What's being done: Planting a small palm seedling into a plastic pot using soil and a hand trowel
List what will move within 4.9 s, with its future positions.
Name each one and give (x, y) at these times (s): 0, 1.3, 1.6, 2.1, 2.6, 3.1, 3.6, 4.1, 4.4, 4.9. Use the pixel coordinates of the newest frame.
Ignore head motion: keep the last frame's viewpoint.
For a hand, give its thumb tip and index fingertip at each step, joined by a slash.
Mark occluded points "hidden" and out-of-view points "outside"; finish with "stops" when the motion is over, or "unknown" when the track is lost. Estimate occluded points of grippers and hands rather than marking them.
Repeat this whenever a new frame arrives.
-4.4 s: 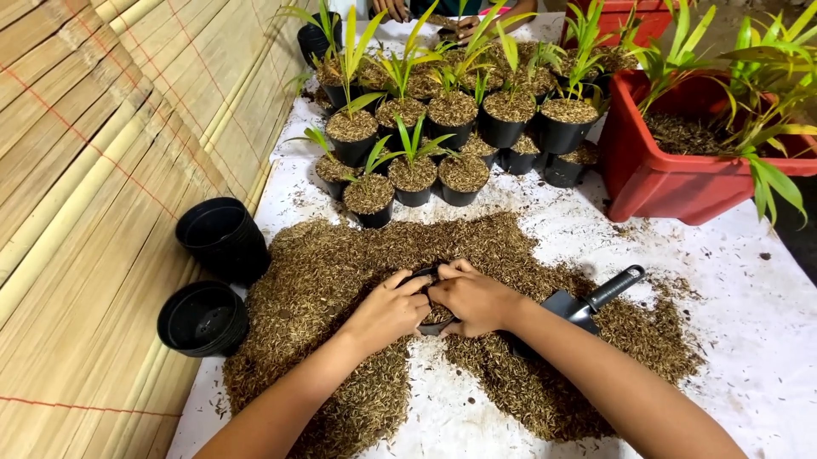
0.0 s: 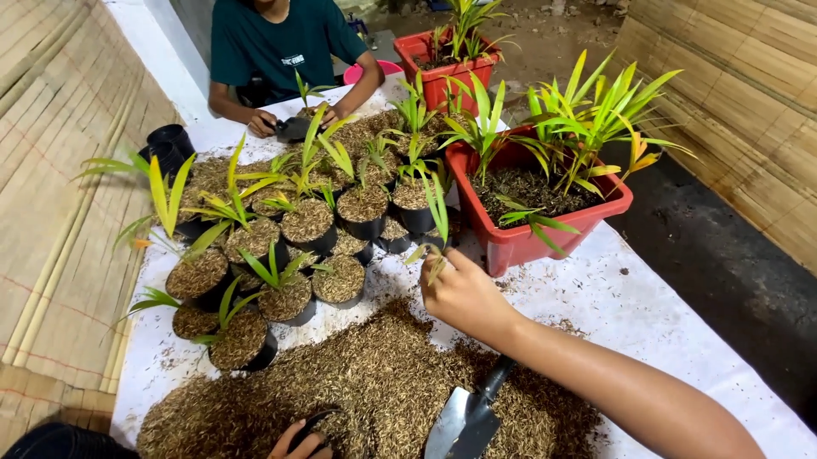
small palm seedling: (437, 242) (417, 264) (416, 261) (416, 265) (440, 279) (432, 271) (429, 272) stops
left hand: (320, 443)/(325, 431) (424, 318)/(414, 307) (415, 311)/(413, 309) (410, 303)/(414, 304) (421, 309)/(420, 304) (419, 302)/(411, 299) (415, 300)/(409, 298) stops
right hand: (446, 271)/(437, 267) (435, 298)/(438, 296) (424, 291)/(427, 295) (423, 295)/(418, 301) (464, 326)/(467, 321) (494, 302)/(485, 306) (469, 323)/(446, 284) (468, 327)/(437, 268) (466, 317)/(434, 267) (470, 342)/(442, 290)

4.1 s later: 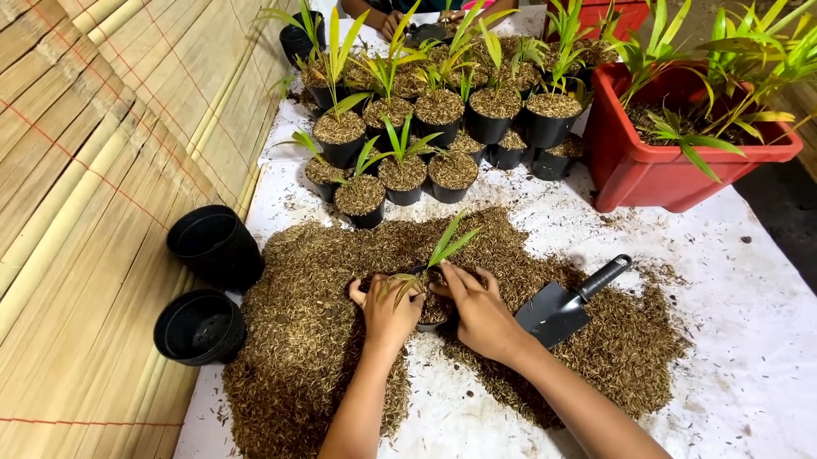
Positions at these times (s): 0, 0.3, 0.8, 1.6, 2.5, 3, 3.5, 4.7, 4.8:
left hand: (416, 296)/(416, 298) (416, 295)/(417, 298) (414, 297)/(417, 297) (418, 299)/(414, 296) (459, 350)/(435, 312) (434, 325)/(405, 297) (432, 316)/(406, 286) (421, 287)/(417, 291) (422, 286)/(417, 291)
right hand: (474, 320)/(443, 262) (471, 311)/(440, 261) (476, 335)/(447, 284) (428, 295)/(427, 286) (422, 297)/(426, 286) (424, 298)/(428, 286) (425, 299)/(426, 289) (439, 291)/(436, 289) (464, 285)/(454, 279)

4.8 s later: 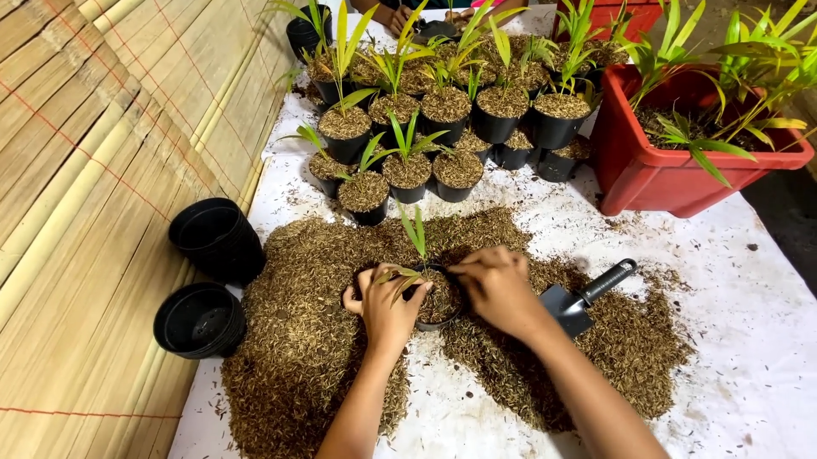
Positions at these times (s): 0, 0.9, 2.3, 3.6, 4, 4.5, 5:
black hand trowel: (576, 303) (633, 285) (604, 317) (622, 257) (577, 254) (500, 263) (502, 272)
right hand: (468, 284)/(457, 277) (664, 308)/(670, 287) (613, 337)/(596, 288) (691, 239)/(695, 233) (642, 237)/(642, 234) (546, 255)/(559, 243) (539, 269)/(560, 260)

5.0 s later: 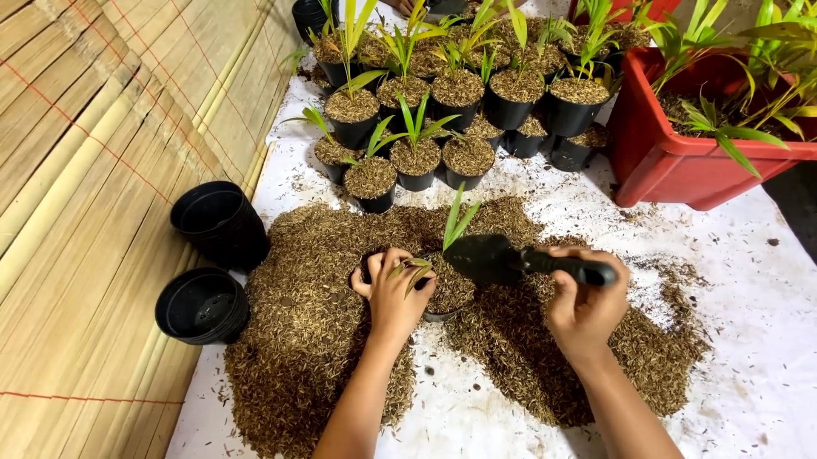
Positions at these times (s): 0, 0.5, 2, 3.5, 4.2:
black hand trowel: (517, 261) (506, 264) (516, 274) (506, 260) (638, 229)
right hand: (554, 259)/(577, 250) (538, 264)/(560, 253) (558, 255)/(578, 242) (539, 273)/(562, 254) (697, 236)/(721, 238)

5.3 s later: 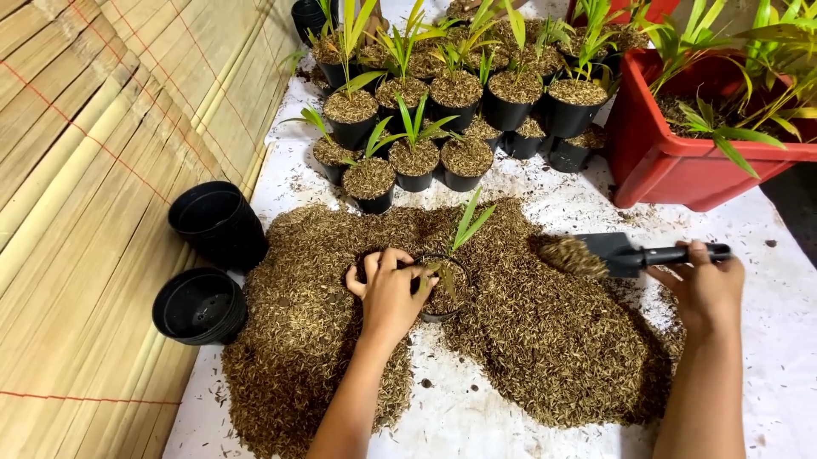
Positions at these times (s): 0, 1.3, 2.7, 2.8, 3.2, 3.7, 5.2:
black hand trowel: (625, 256) (564, 263) (564, 317) (561, 308) stops
small palm seedling: (452, 249) (457, 245) (457, 245) (457, 245) (456, 245) (449, 249) (440, 265)
left hand: (434, 280)/(425, 274) (468, 339)/(438, 282) (455, 325)/(450, 302) (442, 297)/(437, 282) (455, 325)/(414, 253) (441, 325)/(408, 251) (438, 324)/(422, 279)
right hand: (700, 240)/(694, 245) (625, 234)/(628, 239) (577, 257)/(590, 218) (530, 268)/(527, 245) (451, 292)/(454, 281) (443, 285)/(442, 278) (451, 288)/(441, 270)

